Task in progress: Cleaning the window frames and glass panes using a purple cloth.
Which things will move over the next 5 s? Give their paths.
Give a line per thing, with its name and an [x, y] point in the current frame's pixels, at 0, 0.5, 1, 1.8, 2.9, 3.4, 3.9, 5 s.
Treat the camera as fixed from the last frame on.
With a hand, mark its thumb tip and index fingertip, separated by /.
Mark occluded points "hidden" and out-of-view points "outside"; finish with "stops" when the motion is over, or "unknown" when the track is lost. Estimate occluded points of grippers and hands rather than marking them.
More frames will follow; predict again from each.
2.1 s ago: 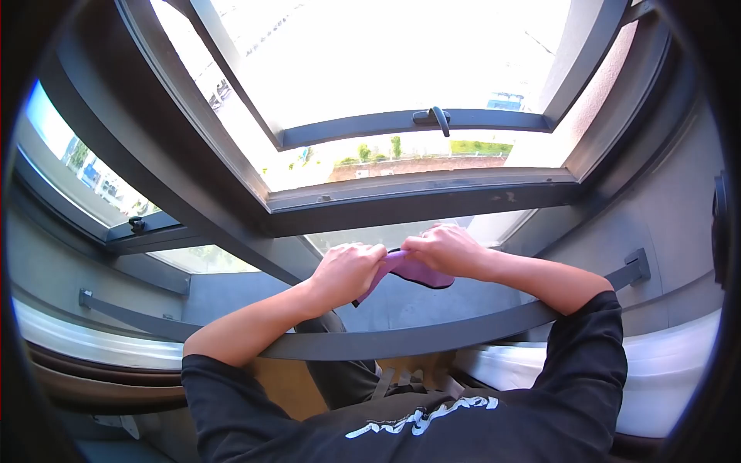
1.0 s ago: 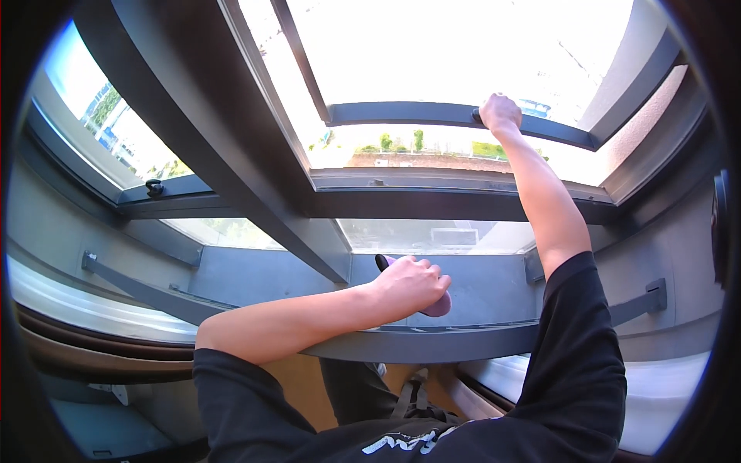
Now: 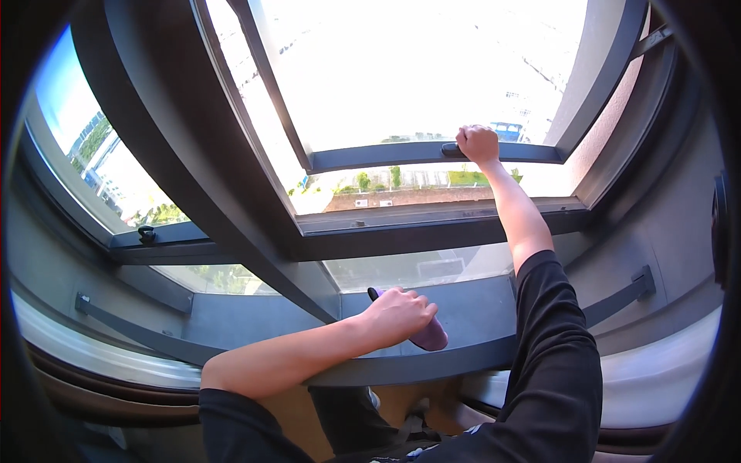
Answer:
purple cloth: [426, 332] [429, 328] [431, 319] [433, 309] [425, 310] [424, 327] [420, 307] [421, 334]
gray-framed window sash with black handle: [428, 69] [422, 72] [422, 74] [430, 79] [430, 116] [438, 111] [440, 112] [440, 118]
left hand: [409, 318]/[420, 312] [406, 314]/[417, 310] [412, 299]/[418, 298] [422, 288]/[425, 286] [413, 291]/[418, 288] [420, 310]/[423, 305] [412, 288]/[415, 288] [407, 323]/[414, 321]
right hand: [460, 129]/[464, 136] [450, 135]/[458, 141] [456, 144]/[463, 151] [463, 164]/[470, 171] [471, 178]/[481, 182] [476, 171]/[482, 173] [473, 173]/[484, 176] [462, 162]/[481, 169]

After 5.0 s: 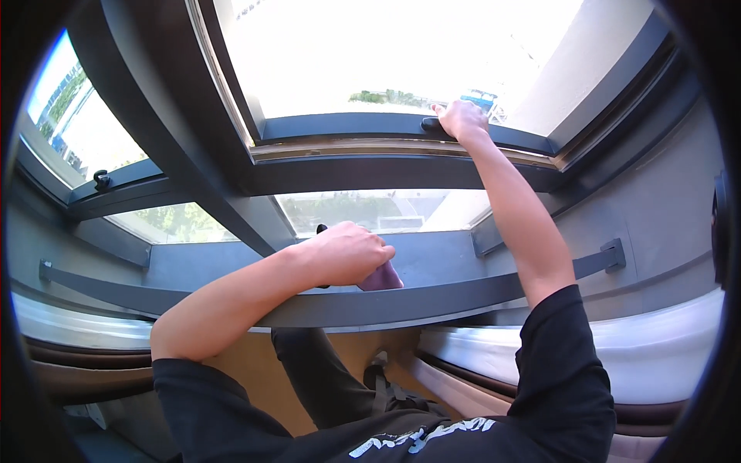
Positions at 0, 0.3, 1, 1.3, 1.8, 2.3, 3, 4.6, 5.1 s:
purple cloth: [380, 275] [386, 264] [358, 242] [355, 255] [358, 269] [359, 275] [362, 274] [356, 272] [357, 279]
gray-framed window sash with black handle: [417, 58] [422, 48] [431, 40] [429, 48] [415, 50] [413, 63] [412, 68] [406, 45] [412, 71]
left hand: [365, 263]/[372, 260] [380, 252]/[381, 252] [358, 223]/[362, 226] [357, 243]/[360, 248] [346, 255]/[349, 252] [335, 263]/[343, 260] [338, 269]/[345, 266] [345, 262]/[351, 260] [333, 267]/[340, 267]
right hand: [435, 104]/[454, 115] [449, 103]/[448, 113] [453, 119]/[456, 126] [454, 121]/[452, 127] [454, 131]/[468, 141] [451, 122]/[463, 133] [451, 121]/[462, 134] [464, 121]/[473, 135] [452, 115]/[462, 130]

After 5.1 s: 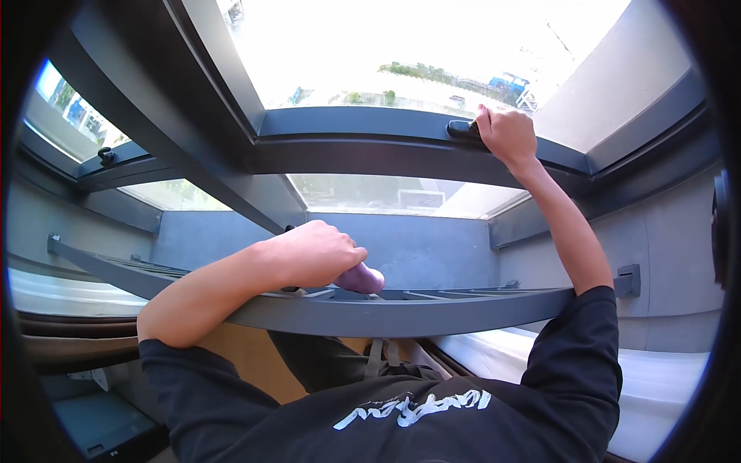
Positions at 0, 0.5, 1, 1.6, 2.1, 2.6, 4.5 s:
purple cloth: [360, 278] [364, 275] [371, 273] [370, 270] [380, 232] [573, 20] hidden
gray-framed window sash with black handle: [440, 56] [430, 60] [434, 61] [441, 35] [444, 1] stops
left hand: [336, 263]/[344, 263] [339, 282]/[345, 274] [339, 278]/[345, 273] [352, 258]/[355, 251] [382, 211]/[397, 199] [370, 247]/[390, 230] [335, 349]/[373, 301]
right hand: [480, 107]/[490, 124] [481, 110]/[489, 123] [477, 111]/[488, 121] [479, 116]/[494, 120] [392, 240]/[383, 192] [586, 28]/[608, 12] unknown

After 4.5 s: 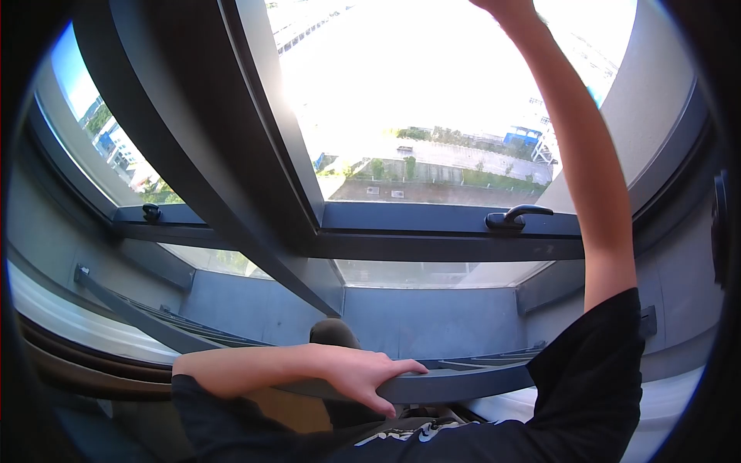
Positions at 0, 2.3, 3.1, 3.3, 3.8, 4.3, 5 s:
purple cloth: hidden [348, 67] [589, 157] [631, 162] [636, 158] [628, 159] [519, 149]
left hand: [394, 413]/[423, 371] [396, 396]/[413, 380] stops
right hand: outside [335, 40]/outside [579, 166]/[587, 136] [625, 158]/[645, 136] [632, 151]/[638, 143] [632, 150]/[644, 137] [518, 128]/[530, 93]

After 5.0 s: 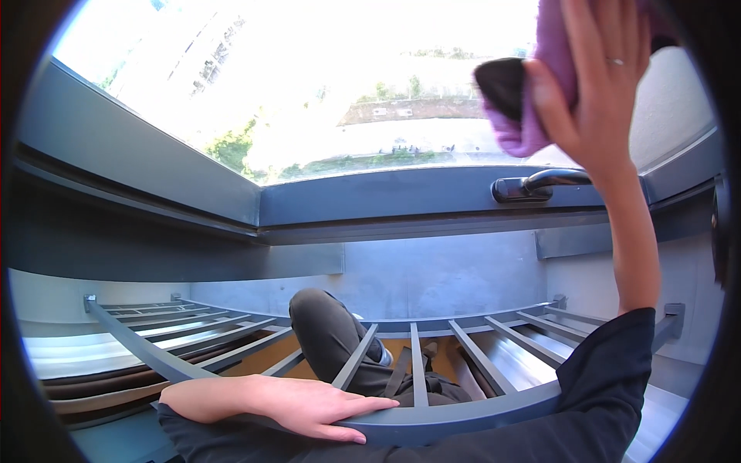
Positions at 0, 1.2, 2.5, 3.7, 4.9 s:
purple cloth: [544, 81] hidden hidden [370, 121] [631, 141]
left hand: [366, 435]/[394, 398] [365, 431]/[392, 395] [358, 436]/[389, 400] [350, 433]/[378, 392] [360, 416]/[379, 376]

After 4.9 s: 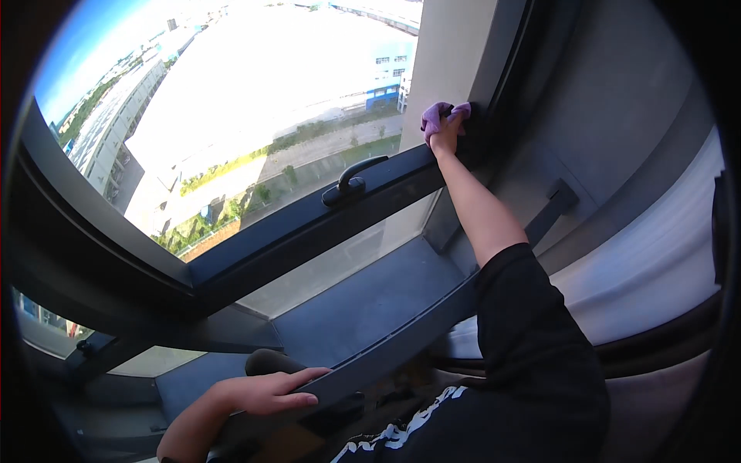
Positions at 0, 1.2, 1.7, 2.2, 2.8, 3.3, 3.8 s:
purple cloth: [442, 118] [502, 47] [469, 137] [471, 157] [422, 176] [461, 155] [462, 156]
right hand: [442, 114]/[460, 107] [513, 40]/[504, 27] [468, 142]/[464, 133] [467, 141]/[461, 130] [421, 155]/[408, 146] [472, 133]/[456, 123] [460, 146]/[450, 134]

